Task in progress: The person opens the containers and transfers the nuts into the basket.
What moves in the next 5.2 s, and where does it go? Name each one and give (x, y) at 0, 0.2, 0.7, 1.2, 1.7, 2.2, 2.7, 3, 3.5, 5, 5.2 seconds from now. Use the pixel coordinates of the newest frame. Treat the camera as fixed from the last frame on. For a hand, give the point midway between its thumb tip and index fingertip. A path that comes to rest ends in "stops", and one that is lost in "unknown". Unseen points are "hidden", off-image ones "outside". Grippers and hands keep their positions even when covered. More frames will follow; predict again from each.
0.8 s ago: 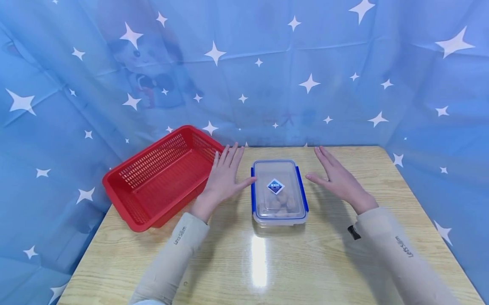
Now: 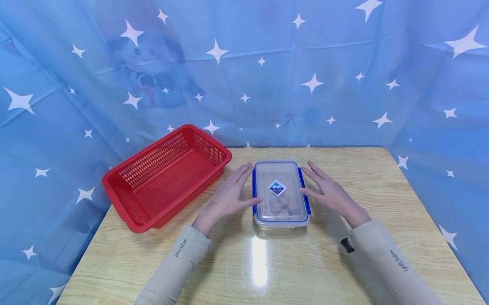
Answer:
left hand: (264, 182) (264, 186) (266, 191) stops

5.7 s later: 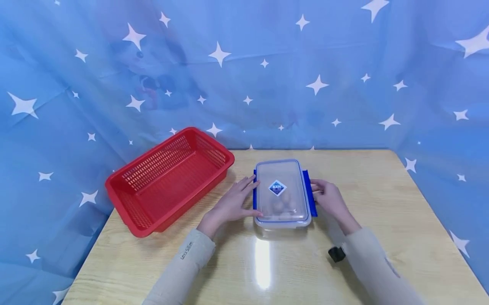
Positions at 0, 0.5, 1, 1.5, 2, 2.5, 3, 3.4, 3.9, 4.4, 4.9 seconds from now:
right hand: (319, 185) (323, 186) (320, 193) (317, 197) (315, 201) (315, 205) stops

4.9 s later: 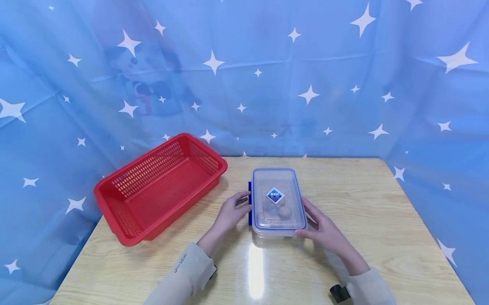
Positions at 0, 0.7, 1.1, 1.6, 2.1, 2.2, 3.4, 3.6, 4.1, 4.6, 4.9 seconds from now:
clear plastic lid with blue seal: (277, 199) (277, 199) (273, 198) (273, 197) (273, 195) (274, 193) (273, 183) (273, 182) (272, 178) (272, 174) (274, 173)
left hand: (258, 199) (258, 204) (256, 203) (256, 202) (256, 200) (256, 199) (254, 188) (252, 187) (251, 183) (247, 176) (247, 176)
right hand: (304, 214) (300, 213) (299, 212) (299, 213) (299, 212) (300, 211) (304, 198) (304, 196) (306, 192) (309, 189) (314, 187)

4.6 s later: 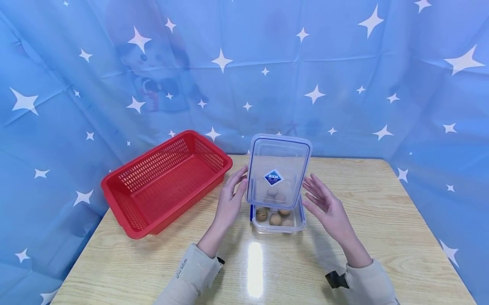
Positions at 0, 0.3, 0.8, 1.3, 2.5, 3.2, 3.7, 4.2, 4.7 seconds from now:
clear plastic lid with blue seal: (278, 171) (280, 170) (285, 178) (288, 182) (292, 184) (304, 186) (322, 185) (340, 190) (348, 201)
left hand: (253, 173) (254, 173) (255, 176) (258, 181) (269, 189) (281, 192) (300, 193) (327, 198) (343, 209)
right hand: (315, 187) (319, 185) (324, 187) (329, 188) (332, 194) (342, 193) (358, 192) (377, 196) (383, 205)

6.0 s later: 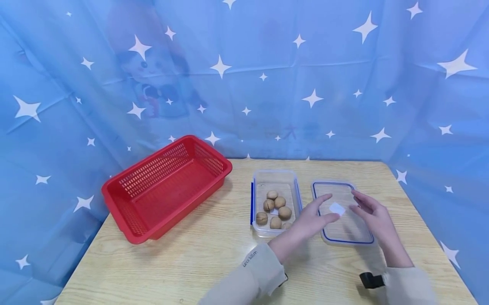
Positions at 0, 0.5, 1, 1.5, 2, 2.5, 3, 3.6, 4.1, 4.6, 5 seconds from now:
light brown walnut: (284, 213) (284, 213) (284, 213) (284, 213) (290, 213) (290, 216) (291, 211) (292, 194) (275, 176) (249, 159) (221, 148)
left hand: (343, 202) (311, 186) (289, 185) (291, 196) (294, 210) (299, 217) (299, 209) (297, 192) (279, 173) (252, 156) (226, 145)
right hand: (358, 197) (334, 197) (311, 206) (302, 214) stops

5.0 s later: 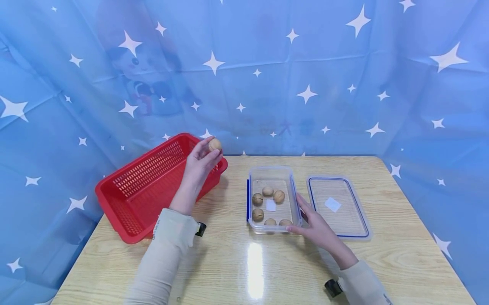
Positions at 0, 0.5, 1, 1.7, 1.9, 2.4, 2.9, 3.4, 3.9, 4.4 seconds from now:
light brown walnut: (215, 146) (196, 141) (180, 133) (185, 164) (190, 173) (192, 179) (194, 182) stops
left hand: (221, 143) (201, 138) (186, 132) (193, 164) (197, 173) (199, 179) (200, 180) (198, 166) (202, 153) (209, 148)

